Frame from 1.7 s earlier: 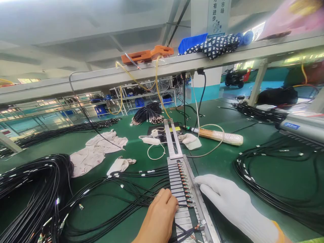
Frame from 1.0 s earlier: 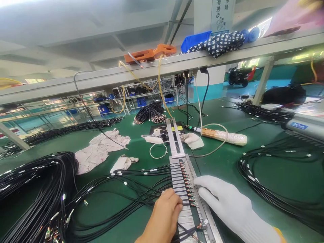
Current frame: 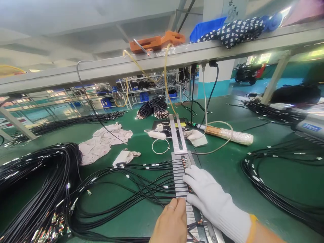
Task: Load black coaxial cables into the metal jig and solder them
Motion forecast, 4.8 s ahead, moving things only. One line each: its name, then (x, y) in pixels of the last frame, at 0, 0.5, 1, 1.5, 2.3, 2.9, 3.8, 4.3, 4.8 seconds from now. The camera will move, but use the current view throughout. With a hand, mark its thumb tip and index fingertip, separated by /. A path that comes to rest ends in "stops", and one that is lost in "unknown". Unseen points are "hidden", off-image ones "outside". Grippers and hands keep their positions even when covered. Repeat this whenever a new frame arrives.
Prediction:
black coaxial cable: hidden (178, 224) (181, 203) (181, 205) (187, 208) (185, 206) (185, 206) (183, 204) (183, 207)
left hand: (172, 220)/(184, 204) (167, 219)/(175, 219) (169, 201)/(174, 209) (168, 204)/(171, 209) (172, 208)/(178, 218) (173, 203)/(182, 210) (175, 207)/(184, 213) (177, 221)/(185, 209) (176, 235)/(182, 231)
right hand: (190, 194)/(183, 179) (204, 176)/(198, 170) (204, 177)/(198, 173) (204, 178)/(197, 175) (205, 178)/(198, 174) (203, 188)/(194, 183) (193, 199)/(186, 179) (192, 199)/(185, 181) (199, 182)/(194, 173)

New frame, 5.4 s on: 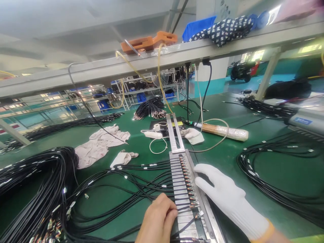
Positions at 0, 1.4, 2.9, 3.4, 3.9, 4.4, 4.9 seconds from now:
black coaxial cable: (184, 227) (184, 227) (185, 229) (181, 226) (182, 213) (183, 228) (180, 211)
left hand: (172, 207)/(175, 218) (177, 209)/(182, 216) (172, 235)/(178, 239) (167, 224)/(174, 232) (171, 216)/(173, 222) outside (172, 215)/(173, 220)
right hand: (200, 177)/(194, 170) (198, 184)/(190, 176) (200, 181)/(194, 174) (199, 182)/(193, 177) (198, 183)/(192, 180) stops

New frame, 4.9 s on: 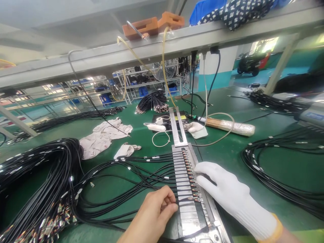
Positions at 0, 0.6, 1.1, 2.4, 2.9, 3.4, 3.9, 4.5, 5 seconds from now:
black coaxial cable: (182, 200) (185, 204) (185, 201) (187, 204) (183, 208) (186, 203) hidden hidden hidden
black coaxial cable: (191, 236) (191, 236) (191, 236) (191, 236) (191, 236) (191, 236) (191, 236) (181, 205) (184, 210)
left hand: (174, 204)/(175, 208) (177, 201)/(178, 211) (177, 202)/(179, 210) (180, 205)/(185, 211) (163, 210)/(173, 215) (179, 213)/(185, 213) (173, 213)/(185, 210) (181, 218)/(177, 219) (176, 212)/(173, 219)
right hand: (201, 176)/(195, 173) (201, 176)/(194, 174) (201, 176)/(194, 173) (197, 200)/(186, 180) (196, 203)/(185, 181) (194, 201)/(185, 177) (194, 187)/(186, 170) (195, 176)/(189, 166) (197, 176)/(190, 167)

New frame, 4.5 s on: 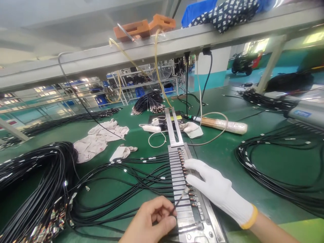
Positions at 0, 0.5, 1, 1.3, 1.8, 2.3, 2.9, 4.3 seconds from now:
black coaxial cable: (176, 206) (179, 211) (181, 212) (184, 212) (186, 210) (185, 212) (182, 213) hidden
left hand: (176, 219)/(173, 220) (171, 212)/(170, 220) (171, 208)/(173, 221) (173, 208)/(174, 221) (177, 207)/(175, 220) (178, 213)/(181, 222) (173, 228)/(182, 222) unknown
right hand: (190, 176)/(184, 166) (191, 176)/(185, 167) (192, 176)/(186, 167) (194, 176)/(186, 168) (194, 178)/(186, 171) (191, 196)/(181, 180) (193, 206)/(182, 185) (191, 201)/(184, 184)

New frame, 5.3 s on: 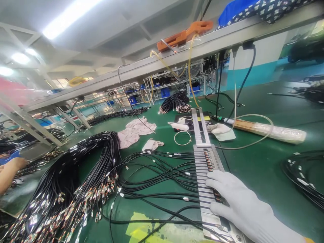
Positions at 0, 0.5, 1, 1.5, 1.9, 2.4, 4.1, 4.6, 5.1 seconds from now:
black coaxial cable: hidden (147, 172) (169, 174) (186, 175) (171, 162) (121, 166) hidden hidden hidden
right hand: (217, 203)/(205, 186) (218, 205)/(205, 186) (217, 204)/(204, 185) (215, 202)/(206, 176) (218, 204)/(208, 175) (216, 200)/(210, 179) unknown

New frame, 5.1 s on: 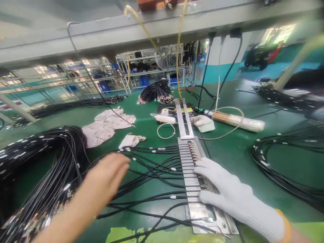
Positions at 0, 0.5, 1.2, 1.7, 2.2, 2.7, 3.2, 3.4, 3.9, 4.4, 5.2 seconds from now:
black coaxial cable: (182, 222) (189, 214) (160, 200) (172, 206) (183, 211) (186, 208) (192, 204) (192, 204) hidden hidden hidden
black coaxial cable: hidden hidden hidden hidden hidden (189, 235) (174, 180) (181, 181) (184, 204) (182, 186) (183, 180)
right hand: (204, 191)/(195, 171) (209, 172)/(201, 162) (207, 172)/(201, 163) (206, 170)/(201, 164) (208, 170)/(201, 163) (208, 171)/(201, 163) (209, 171)/(202, 164) (209, 171)/(202, 164) (208, 172)/(201, 165) (208, 191)/(194, 172) (206, 189)/(195, 173)

